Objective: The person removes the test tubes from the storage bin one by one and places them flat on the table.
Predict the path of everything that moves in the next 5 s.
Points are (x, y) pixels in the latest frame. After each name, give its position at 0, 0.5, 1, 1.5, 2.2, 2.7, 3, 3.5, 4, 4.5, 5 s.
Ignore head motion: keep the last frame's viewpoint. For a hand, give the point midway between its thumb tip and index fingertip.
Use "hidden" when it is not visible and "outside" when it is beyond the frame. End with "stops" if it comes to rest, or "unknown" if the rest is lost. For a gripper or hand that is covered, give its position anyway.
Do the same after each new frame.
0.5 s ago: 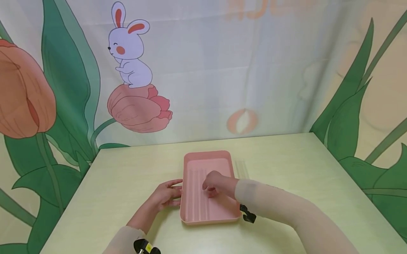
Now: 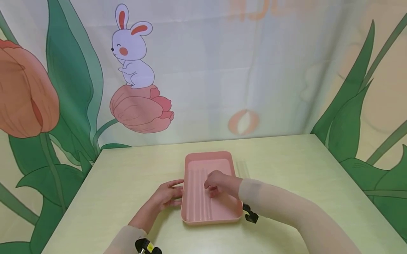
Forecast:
clear test tube: (207, 193) (208, 185) (211, 177) (216, 172) (229, 166) (241, 163) (247, 163) (253, 164) (256, 168) (257, 175) (257, 180)
right hand: (201, 177) (202, 168) (205, 161) (209, 155) (220, 149) (230, 145) (235, 145) (240, 148) (243, 153) (243, 159) (244, 164)

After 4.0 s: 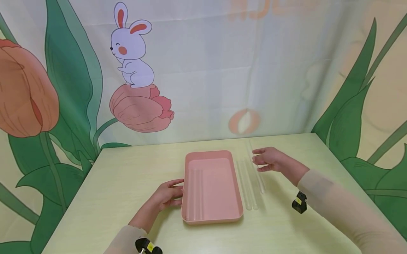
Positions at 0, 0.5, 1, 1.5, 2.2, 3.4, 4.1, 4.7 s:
clear test tube: (256, 167) (257, 174) (257, 179) (257, 182) stops
right hand: (242, 152) (243, 158) (244, 163) (244, 167) (243, 168) (245, 163) (236, 144) (219, 142)

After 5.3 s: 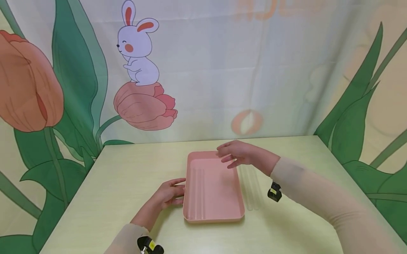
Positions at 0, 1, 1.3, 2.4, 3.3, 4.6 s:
clear test tube: (203, 193) (203, 193) (203, 193) (202, 193) (203, 191) (210, 177)
right hand: (211, 148) (201, 164) (200, 167) (197, 179) (197, 176) (205, 159)

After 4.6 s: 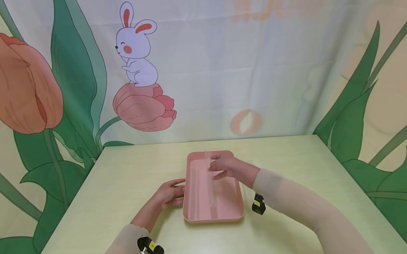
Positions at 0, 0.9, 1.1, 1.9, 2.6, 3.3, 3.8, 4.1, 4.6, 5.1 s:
clear test tube: (210, 177) (235, 165) (242, 164) (260, 168) (263, 174) (262, 179) (263, 182) stops
right hand: (205, 159) (227, 145) (232, 144) (247, 150) (250, 157) (249, 162) stops

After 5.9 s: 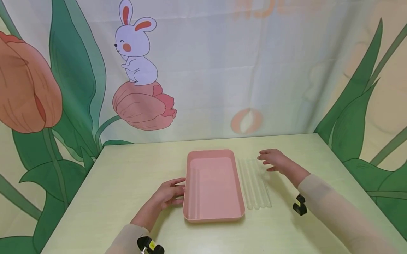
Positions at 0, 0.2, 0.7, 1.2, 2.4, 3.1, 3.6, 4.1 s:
right hand: (249, 152) (247, 148) (239, 139) (228, 138) (204, 150) (196, 161) (195, 169) (193, 175)

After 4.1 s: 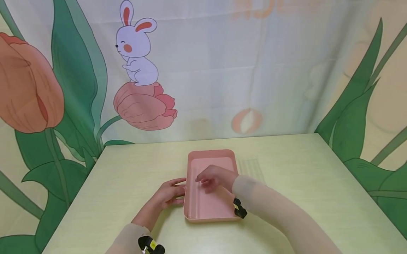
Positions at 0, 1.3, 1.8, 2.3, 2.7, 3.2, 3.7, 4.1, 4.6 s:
clear test tube: (197, 192) (197, 192) (198, 187) (199, 179) (201, 172) (209, 166) (225, 163) (243, 160) (260, 158)
right hand: (194, 175) (193, 178) (194, 169) (196, 162) (197, 155) (204, 149) (216, 143) (232, 140) (247, 139)

